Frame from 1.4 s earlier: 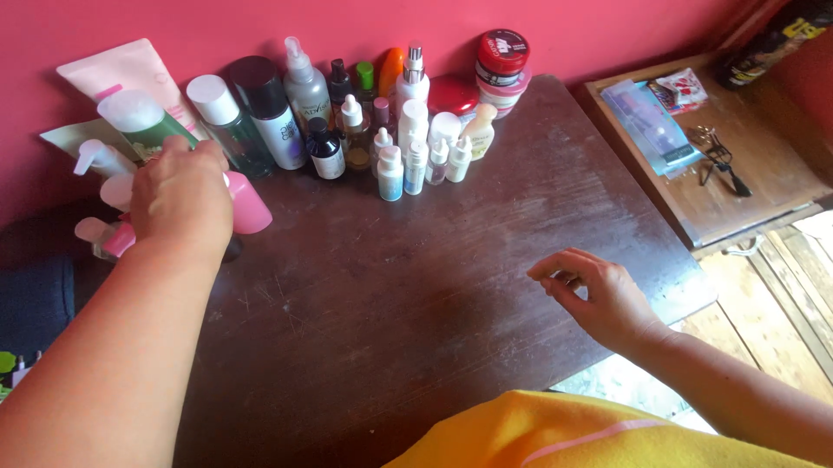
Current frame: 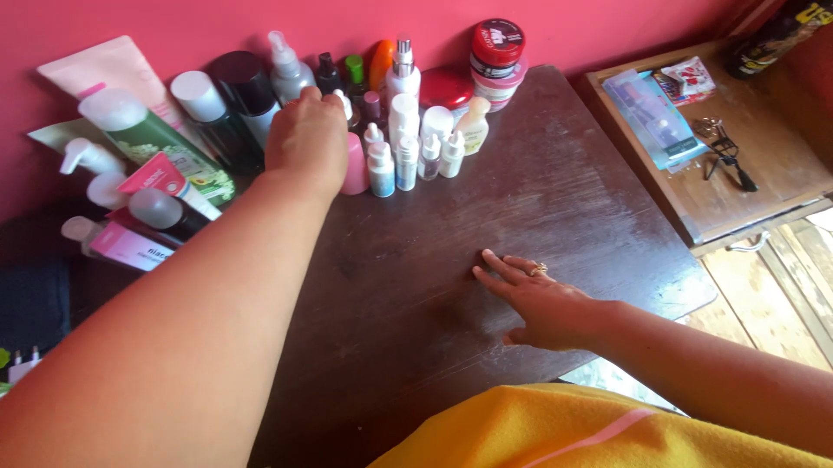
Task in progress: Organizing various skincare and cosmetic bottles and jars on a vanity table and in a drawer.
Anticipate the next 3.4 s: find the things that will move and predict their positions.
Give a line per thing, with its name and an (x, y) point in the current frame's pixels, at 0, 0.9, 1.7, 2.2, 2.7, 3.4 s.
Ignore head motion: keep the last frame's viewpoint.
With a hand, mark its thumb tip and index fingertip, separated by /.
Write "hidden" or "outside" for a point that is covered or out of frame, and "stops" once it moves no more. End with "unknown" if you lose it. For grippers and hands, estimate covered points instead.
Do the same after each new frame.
pink bottle with white cap: (351, 160) (332, 141) stops
black bottle with frosted cap: (172, 217) (172, 217) (200, 219) (333, 193) (355, 164) (360, 167)
left hand: (328, 122)/(331, 115) (175, 175)/(149, 136) (206, 226)/(180, 189) (348, 208)/(320, 170) (368, 181)/(330, 120) (138, 120)/(79, 78)

